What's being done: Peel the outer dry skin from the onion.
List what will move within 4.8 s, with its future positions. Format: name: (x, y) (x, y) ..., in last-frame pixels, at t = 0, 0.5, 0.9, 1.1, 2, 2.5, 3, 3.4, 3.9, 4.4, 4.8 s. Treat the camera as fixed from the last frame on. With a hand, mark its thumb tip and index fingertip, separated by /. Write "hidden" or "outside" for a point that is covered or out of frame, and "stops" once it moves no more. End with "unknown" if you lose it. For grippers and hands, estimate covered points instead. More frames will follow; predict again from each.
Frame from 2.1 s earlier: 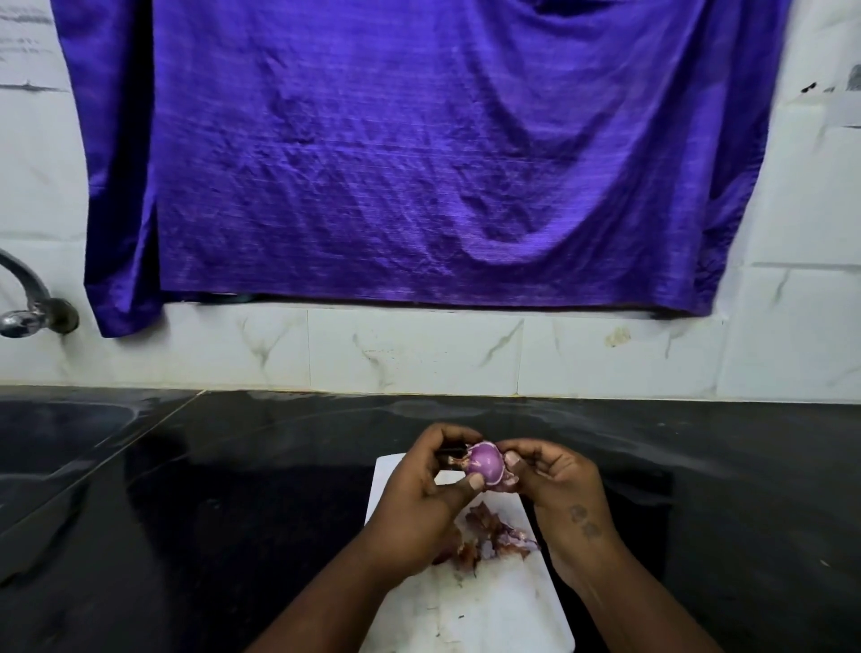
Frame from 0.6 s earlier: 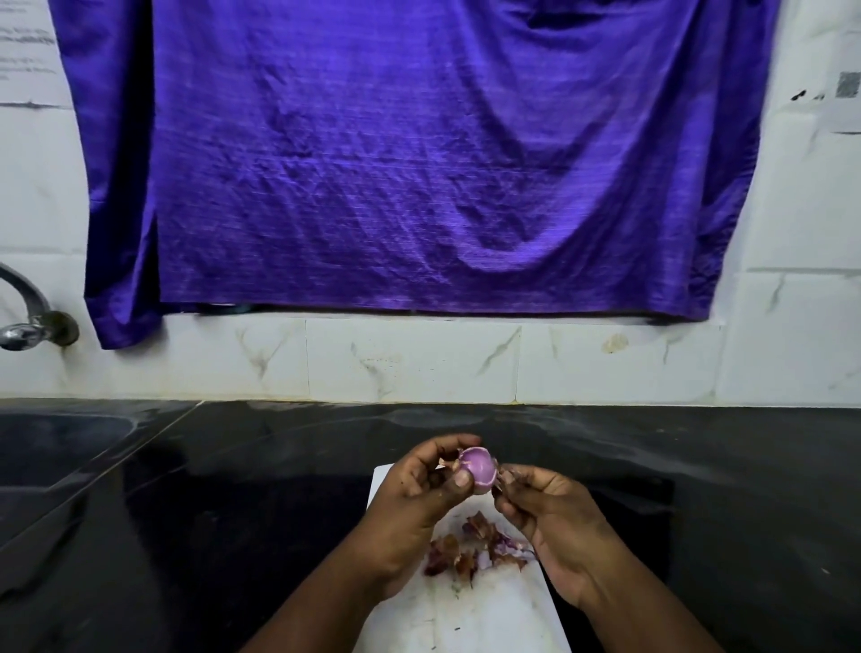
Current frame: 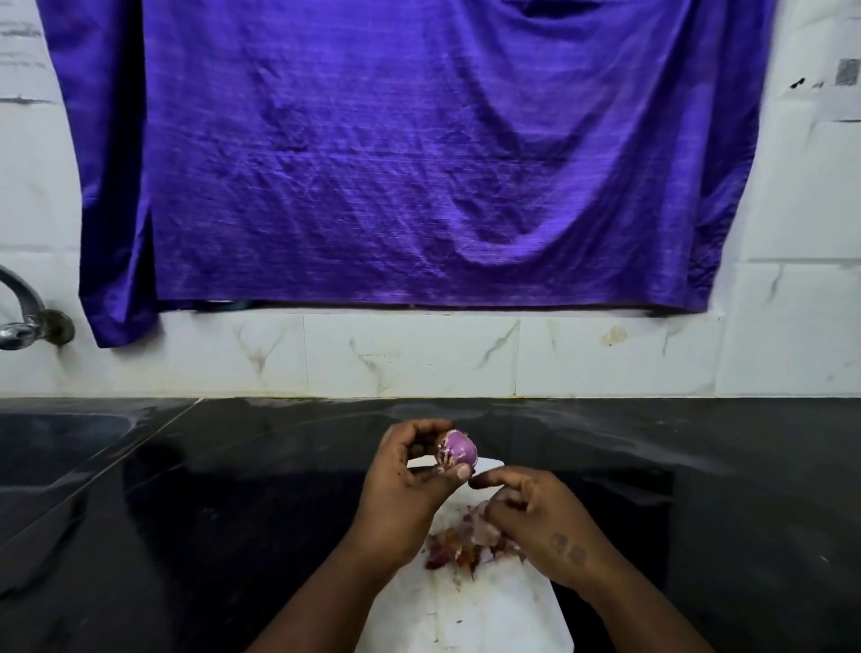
small red onion: (456, 451) (467, 472) (487, 477) (491, 481) (500, 484) (510, 475) (494, 469) (486, 477) (487, 464) (480, 473) (479, 471)
left hand: (466, 470)/(450, 429) (491, 492)/(466, 461) (495, 496)/(485, 475) (497, 499)/(483, 482) (491, 499)/(494, 477) (464, 515)/(479, 514) (498, 499)/(471, 493) (478, 490)/(467, 492) (488, 481)/(468, 486) (464, 470)/(466, 483) (463, 474)/(471, 483)
right hand: (488, 504)/(469, 492) (482, 462)/(461, 464) (496, 453)/(472, 460) (492, 453)/(470, 462) (498, 455)/(481, 466) (511, 447)/(486, 464) (513, 462)/(490, 451) (484, 475)/(487, 460) (494, 462)/(489, 454) (482, 469)/(482, 463) (479, 465)/(487, 465)

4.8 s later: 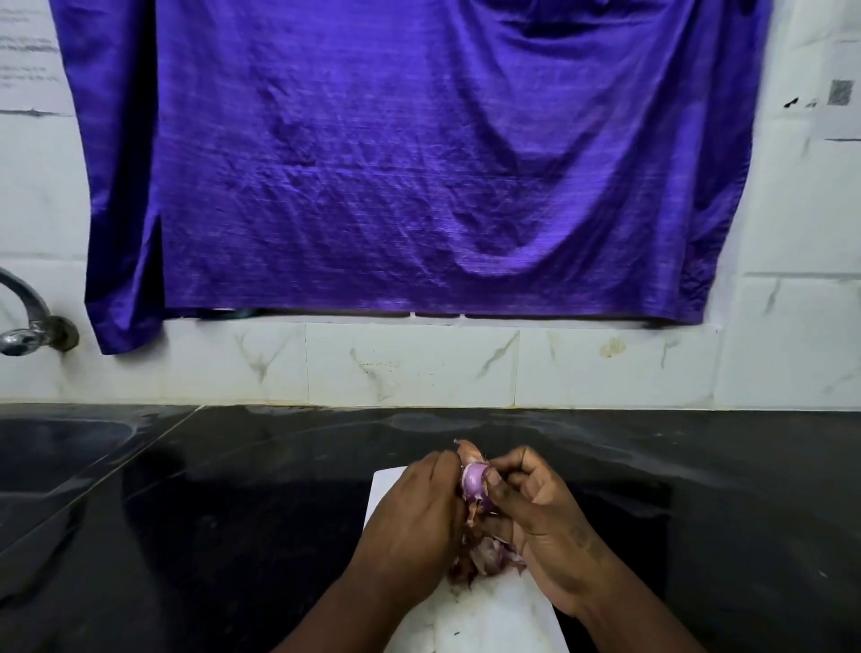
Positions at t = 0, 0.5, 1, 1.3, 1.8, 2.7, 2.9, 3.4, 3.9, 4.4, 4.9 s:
small red onion: (478, 482) (509, 487) (500, 502) (504, 505) (509, 499) (493, 475) (525, 456) (499, 488) (490, 478) stops
left hand: (461, 484)/(469, 494) (491, 505)/(504, 475) (506, 518)/(487, 507) (490, 515)/(487, 514) (494, 508)/(506, 479) (483, 501)/(473, 499) (483, 520)/(482, 512) (494, 500)/(497, 466) (489, 490)/(470, 475) stops
right hand: (478, 476)/(485, 475) (501, 455)/(493, 470) (491, 472)/(480, 492) (499, 484)/(479, 498) (508, 449)/(471, 484) (504, 457)/(474, 464) (540, 434)/(511, 449) (506, 464)/(475, 465) (505, 454)/(473, 464) (509, 454)/(474, 459) (510, 453)/(476, 455)

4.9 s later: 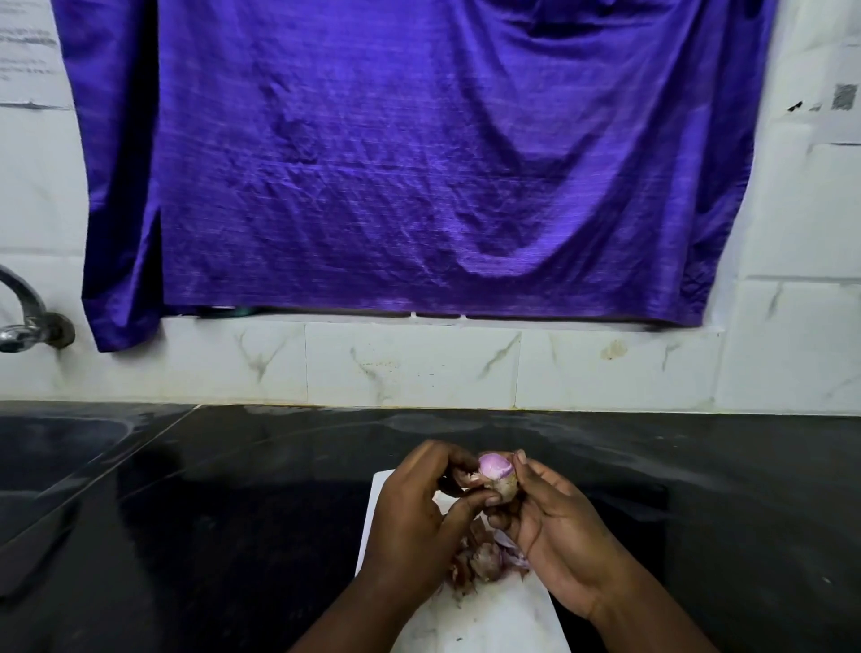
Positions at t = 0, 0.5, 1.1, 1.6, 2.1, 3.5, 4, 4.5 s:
small red onion: (498, 475) (501, 474) (493, 475) (513, 465) (489, 464) (486, 483) (492, 481) (500, 480)
left hand: (493, 490)/(477, 472) (482, 476)/(485, 459) (476, 477)/(473, 483) (464, 510)/(474, 516) (493, 503)/(461, 503) (502, 502)/(477, 485) (497, 505)/(500, 463) (487, 495)/(486, 489)
right hand: (514, 455)/(479, 457) (515, 457)/(484, 454) (496, 461)/(482, 460) (518, 455)/(508, 449) (515, 453)/(489, 437) (496, 472)/(473, 472) (501, 464)/(493, 479) (517, 464)/(484, 463)

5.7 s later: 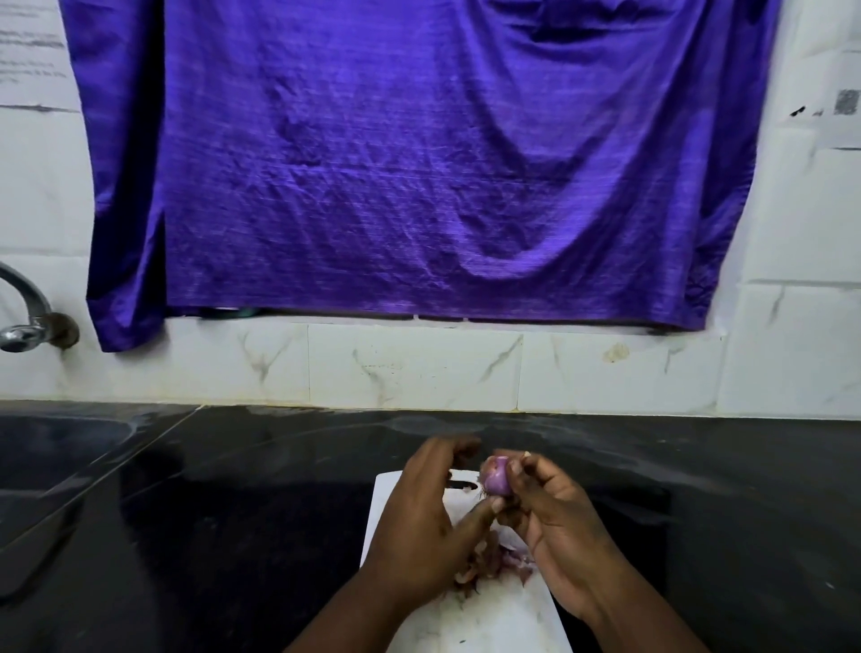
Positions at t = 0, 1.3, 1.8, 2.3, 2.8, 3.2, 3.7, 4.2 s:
left hand: (502, 497)/(489, 453) (488, 485)/(486, 487) (473, 475)/(472, 471) (453, 463)/(459, 462) (475, 483)/(464, 502) (475, 495)/(455, 521) (475, 488)/(460, 514) (479, 527)/(485, 514)
right hand: (509, 469)/(491, 459) (507, 464)/(489, 477) (494, 467)/(483, 466) (493, 479)/(485, 451) (492, 485)/(484, 454) (483, 494)/(480, 468) (476, 491)/(476, 461) (483, 507)/(500, 460)

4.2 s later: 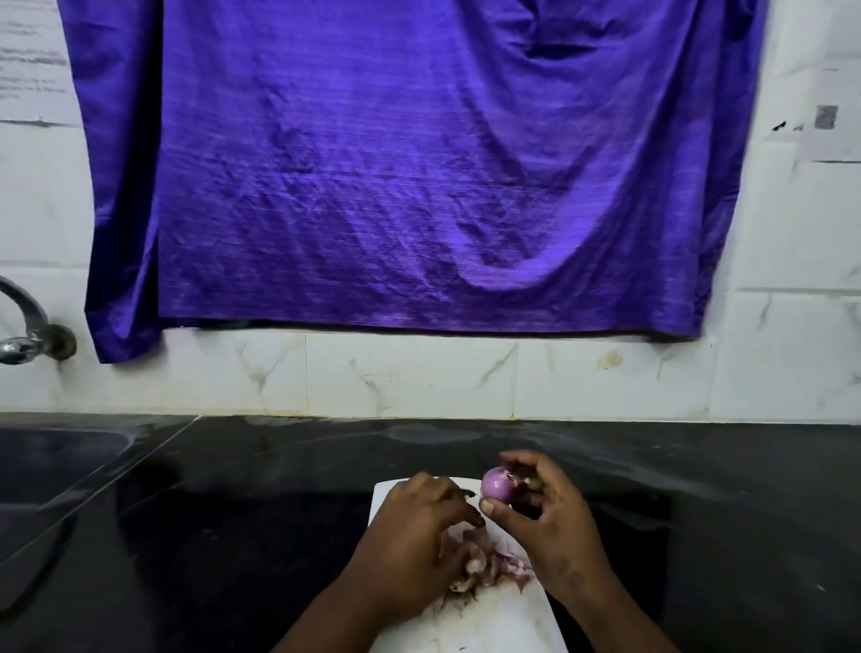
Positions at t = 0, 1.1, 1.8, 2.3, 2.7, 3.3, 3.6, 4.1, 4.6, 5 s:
small red onion: (500, 486) (486, 494) (483, 499) (483, 488) (462, 506) (463, 506) (457, 506) (468, 496) (475, 487) (465, 508)
left hand: (476, 534)/(482, 521) (456, 499)/(475, 468) (461, 496)/(468, 483) (490, 517)/(485, 467) (464, 525)/(474, 490) (475, 525)/(480, 474) (467, 475)/(469, 503) (485, 489)/(486, 471) (492, 504)/(482, 450) (461, 468)/(472, 513)
right hand: (480, 514)/(497, 468) (473, 517)/(474, 465) (486, 486)/(465, 476) (484, 500)/(494, 479) (482, 497)/(483, 510) (484, 507)/(488, 526) (482, 519)/(486, 527) (487, 502)/(498, 525) (503, 495)/(503, 521) (484, 510)/(493, 520)

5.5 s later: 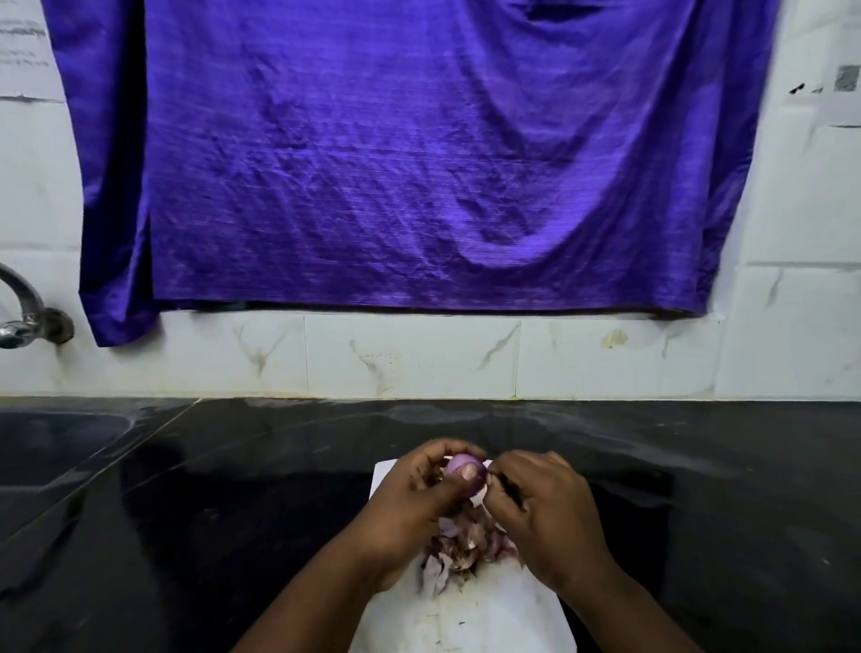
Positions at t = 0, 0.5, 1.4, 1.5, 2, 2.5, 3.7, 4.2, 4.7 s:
small red onion: (465, 474) (473, 466) (428, 450) (431, 447) (463, 462) (475, 463) (485, 462) (482, 470) (526, 447)
left hand: (476, 465)/(487, 458) (472, 480)/(494, 454) (434, 453)/(439, 439) (432, 444)/(441, 433) (446, 445)/(454, 446) (446, 458)/(451, 451) (442, 458)/(440, 480) (453, 469)/(458, 468) (432, 436)/(442, 471)
right hand: (491, 484)/(497, 496) (500, 478)/(495, 502) (469, 488)/(493, 519) (465, 488)/(496, 528) (463, 470)/(479, 470) (475, 465)/(472, 452) (471, 480)/(479, 445) (467, 488)/(474, 451) (511, 452)/(520, 435)

